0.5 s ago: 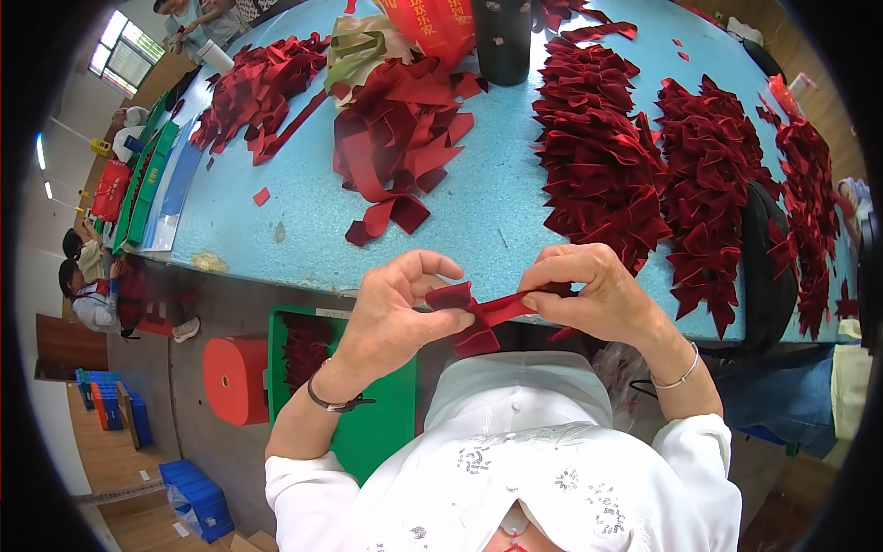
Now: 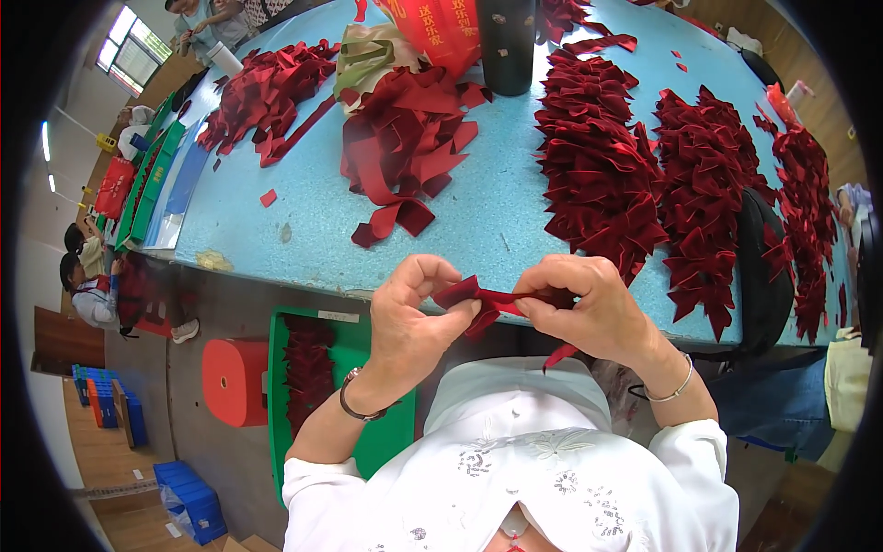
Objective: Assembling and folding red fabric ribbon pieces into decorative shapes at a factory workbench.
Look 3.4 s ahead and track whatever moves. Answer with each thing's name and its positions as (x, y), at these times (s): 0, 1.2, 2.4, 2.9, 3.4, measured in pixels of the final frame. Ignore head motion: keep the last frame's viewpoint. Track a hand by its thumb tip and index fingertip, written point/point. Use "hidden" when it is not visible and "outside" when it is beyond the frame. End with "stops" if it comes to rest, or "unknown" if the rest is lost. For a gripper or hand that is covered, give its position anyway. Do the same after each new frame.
dark red velvet ribbon piece: (490, 301) (480, 276) (521, 263) (528, 277) (516, 283)
left hand: (475, 308)/(454, 277) (485, 284)/(454, 267) (501, 245)/(473, 225) (512, 253)/(477, 237) (503, 265)/(465, 244)
right hand: (528, 304)/(525, 295) (507, 308)/(502, 289) (531, 319)/(548, 281) (503, 321)/(502, 315) (568, 302)/(567, 266)

